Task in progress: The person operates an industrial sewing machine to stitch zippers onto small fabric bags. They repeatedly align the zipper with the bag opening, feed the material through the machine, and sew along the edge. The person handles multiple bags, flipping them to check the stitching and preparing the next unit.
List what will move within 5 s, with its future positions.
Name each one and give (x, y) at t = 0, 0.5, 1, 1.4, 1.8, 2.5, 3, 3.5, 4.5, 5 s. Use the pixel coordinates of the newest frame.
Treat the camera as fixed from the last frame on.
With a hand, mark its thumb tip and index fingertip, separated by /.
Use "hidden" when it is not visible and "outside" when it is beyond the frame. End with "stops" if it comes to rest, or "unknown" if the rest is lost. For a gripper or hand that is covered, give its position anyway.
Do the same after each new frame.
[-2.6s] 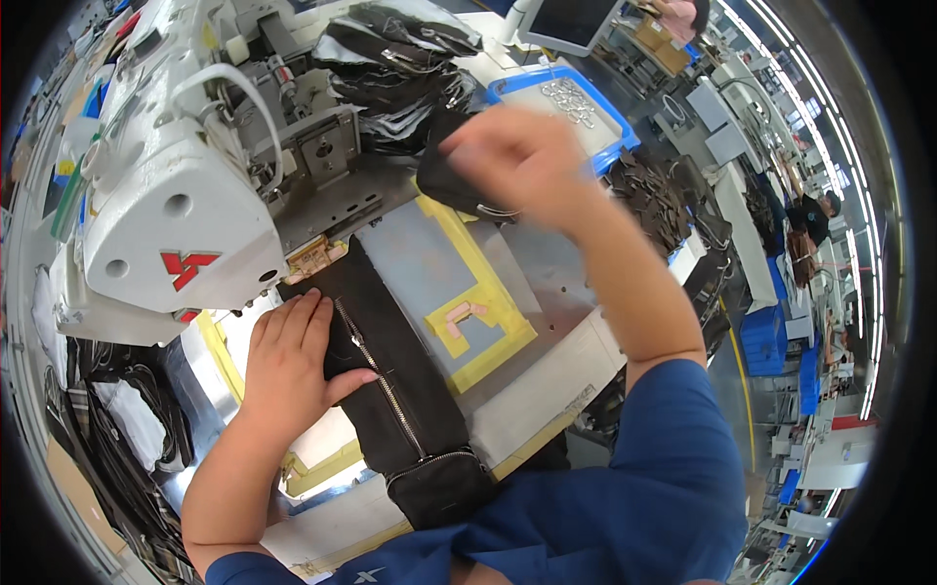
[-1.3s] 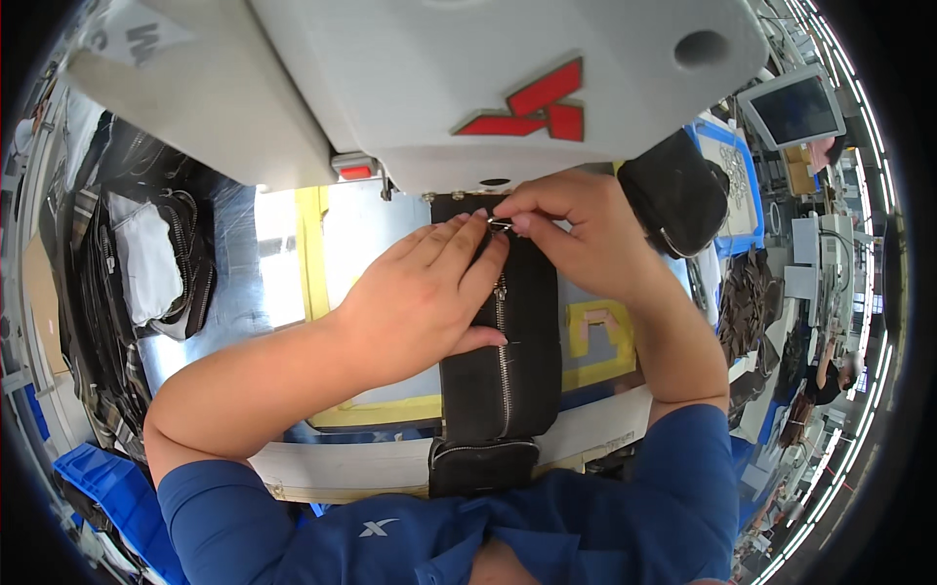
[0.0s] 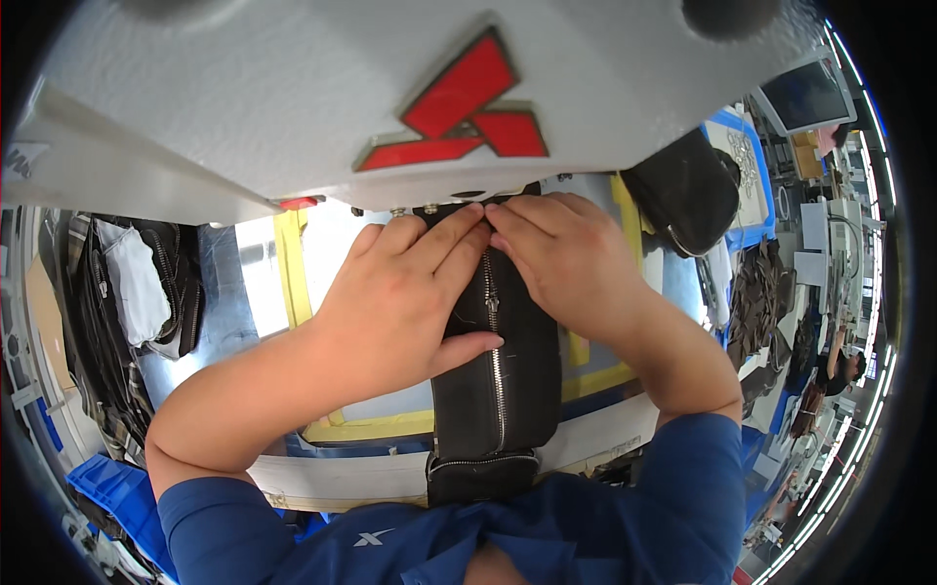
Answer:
black zippered bag panel with end pocket: (495, 358) (504, 374) (466, 378) (448, 373) (443, 369) (459, 377) (457, 387) (459, 380) (449, 390) (441, 386)
left hand: (477, 340)/(478, 230) (460, 320)/(465, 225) (452, 306)/(439, 219) (442, 301)/(420, 211) (445, 313)/(418, 215) (458, 362)/(419, 217) (456, 365)/(421, 213) (457, 351)/(424, 205) (449, 342)/(420, 205) (198, 311)/(169, 288)
right hand: (512, 247)/(496, 211) (503, 232)/(495, 213) (479, 221)/(473, 203) (470, 225)/(467, 217) (461, 231)/(461, 219) (443, 308)/(455, 209) (442, 299)/(458, 207) (446, 297)/(456, 201) (472, 343)/(477, 329) (447, 375)/(479, 363)

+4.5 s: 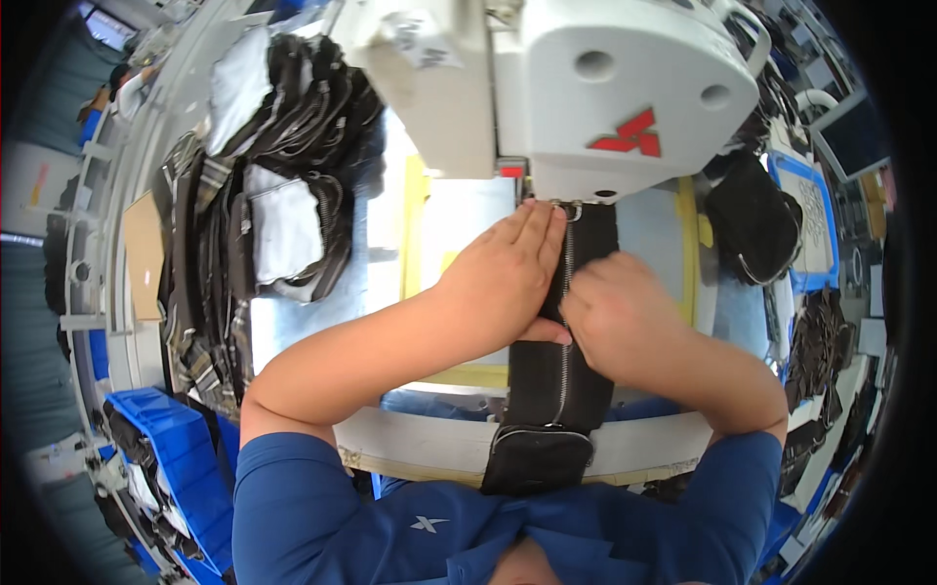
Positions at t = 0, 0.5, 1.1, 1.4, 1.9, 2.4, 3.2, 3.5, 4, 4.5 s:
black zippered bag panel with end pocket: (559, 355) (556, 354) (563, 412) stops
small black zip pocket with white lining: (753, 216) (753, 216) (767, 200) (753, 216) (557, 335) (568, 316) (566, 332) (571, 338) stops
left hand: (554, 334)/(550, 214) (338, 266)/(316, 240) (391, 271)/(372, 264) (534, 311)/(528, 281) (538, 294)/(553, 226) (523, 271)/(536, 258) (538, 294)/(545, 279) (544, 297)/(553, 283) (541, 295)/(547, 282) (545, 302)/(547, 288)
right hand: (576, 334)/(581, 323) (551, 358)/(578, 352) (728, 256)/(722, 223) (781, 270)/(781, 245) (574, 312)/(578, 256) (588, 282)/(594, 270) (575, 298)/(578, 283) (575, 300)/(579, 287) stops

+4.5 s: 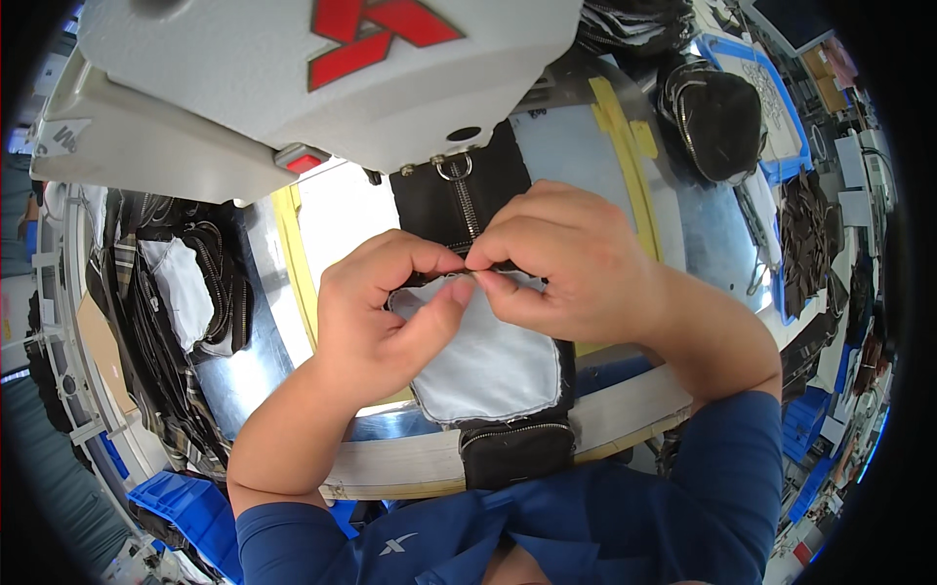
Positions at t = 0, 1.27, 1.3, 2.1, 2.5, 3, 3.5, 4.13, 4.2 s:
small black zip pocket with white lining: (488, 339) (485, 341) (484, 342) (477, 231) (474, 232) (460, 226) (478, 227) (487, 224) (488, 223)
left hand: (458, 286)/(454, 268) (456, 277)/(455, 268) (456, 277)/(455, 268) (400, 182)/(389, 163) (392, 185)/(382, 161) (382, 170)/(383, 141) (395, 184)/(389, 161) (404, 183)/(397, 156) (405, 183)/(398, 156)
right hand: (486, 274)/(489, 266) (491, 262)/(494, 258) (490, 263)/(494, 259) (470, 146)/(484, 142) (470, 144)/(491, 146) (462, 145)/(472, 143) (472, 140)/(482, 136) (483, 139)/(502, 138) (483, 138)/(501, 137)

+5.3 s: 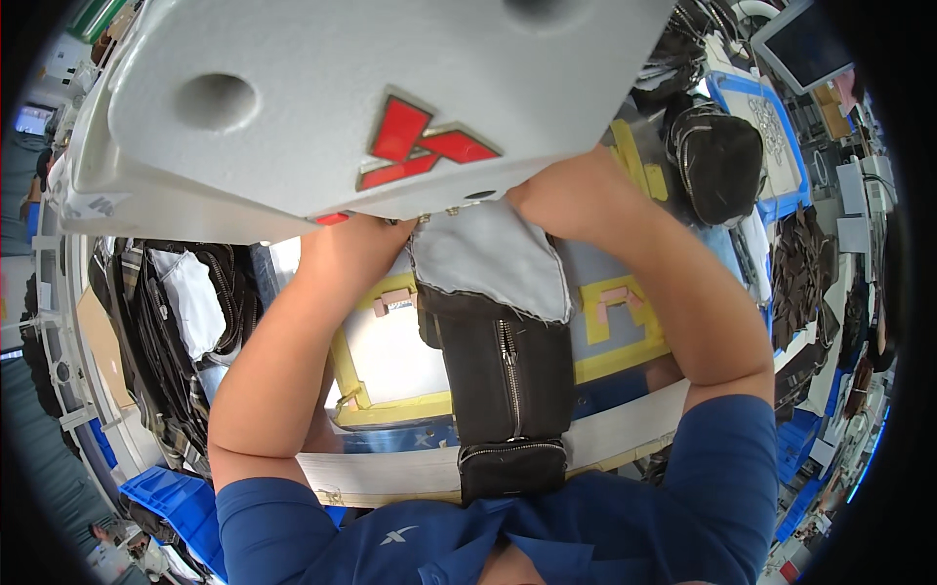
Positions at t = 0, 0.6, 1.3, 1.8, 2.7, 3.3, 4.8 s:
black zippered bag panel with end pocket: (508, 354) (508, 354) (508, 354) (508, 354) (508, 354) (508, 354) (733, 465)
small black zip pocket with white lining: (490, 260) (508, 264) (484, 261) (476, 253) (475, 254) (491, 252) (830, 425)
left hand: (416, 209)/(401, 179) (498, 357)/(488, 273) (466, 355)/(484, 264) (468, 325)/(481, 258) (485, 353)/(500, 277) (517, 465)/(555, 414) (640, 546)/(665, 544)
right hand: (497, 175)/(515, 177) (501, 176)/(519, 176) (497, 180)/(490, 173) (497, 185)/(483, 163) (507, 184)/(499, 160) (516, 174)/(528, 173) (851, 443)/(849, 437)

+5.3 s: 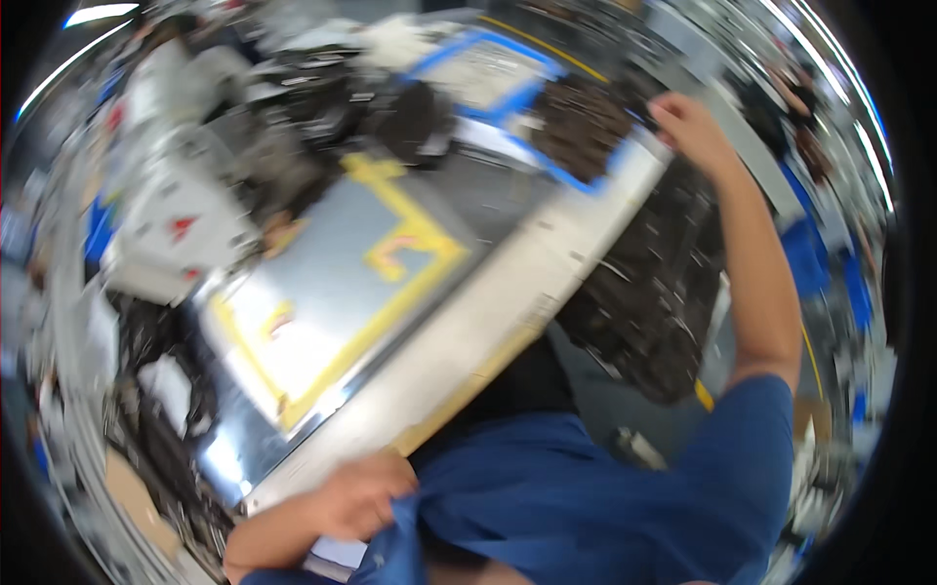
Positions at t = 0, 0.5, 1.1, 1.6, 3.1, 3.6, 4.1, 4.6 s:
black zippered bag panel with plaid ends: hidden (156, 486) (152, 465) (276, 279) (319, 340) (322, 347) (315, 338) (314, 351)
left hand: (391, 509)/(401, 502) (210, 422)/(200, 425) (129, 457)/(135, 458) (163, 370)/(184, 344) (332, 361)/(314, 326) (329, 371)/(301, 340) (308, 384)/(308, 356) (313, 390)/(315, 375)
right hand: (647, 107)/(647, 114) (394, 357)/(399, 345) (388, 364)/(381, 347) (265, 337)/(233, 304) (284, 312)/(279, 288) (286, 339)/(278, 309) (284, 328)/(270, 299) (283, 341)/(267, 310)

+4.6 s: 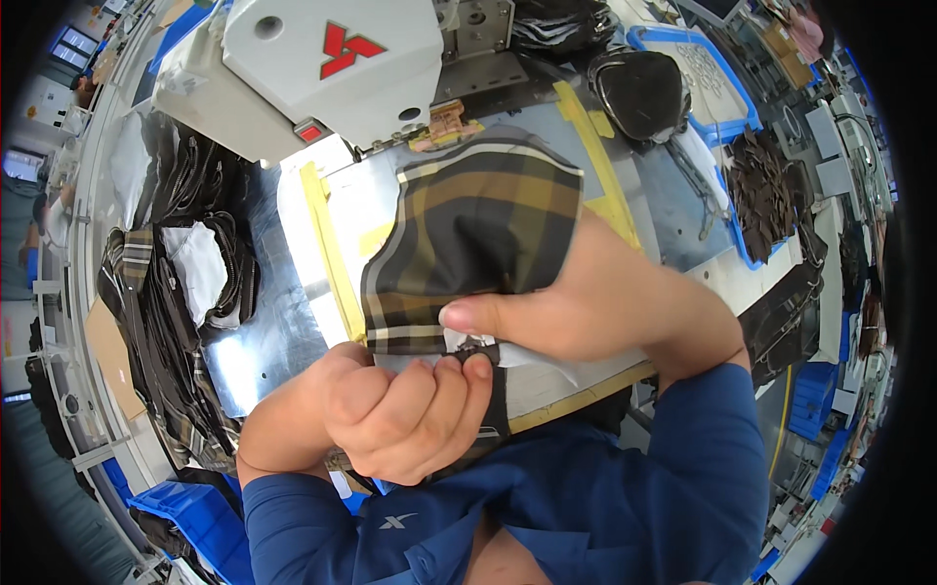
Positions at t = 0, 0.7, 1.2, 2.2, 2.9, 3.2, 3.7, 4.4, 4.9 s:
black zippered bag panel with plaid ends: (461, 319) (457, 333) (446, 323) (447, 367) (461, 386) (446, 376) (445, 377) (489, 282) (498, 271)
left hand: (445, 373)/(468, 365) (425, 345)/(430, 369) (457, 366)/(453, 394) (415, 378)/(414, 362) (449, 364)/(440, 359) (425, 457)/(454, 326) (443, 335)/(451, 319) (454, 213)/(415, 180) (493, 261)/(452, 167)
right hand: (452, 310)/(437, 249) (513, 294)/(477, 265) (501, 333)/(473, 318) (505, 361)/(501, 338) (502, 369)/(490, 350) (508, 334)/(491, 322) (497, 330)/(479, 318) (465, 165)/(481, 160) (475, 157)/(502, 153)

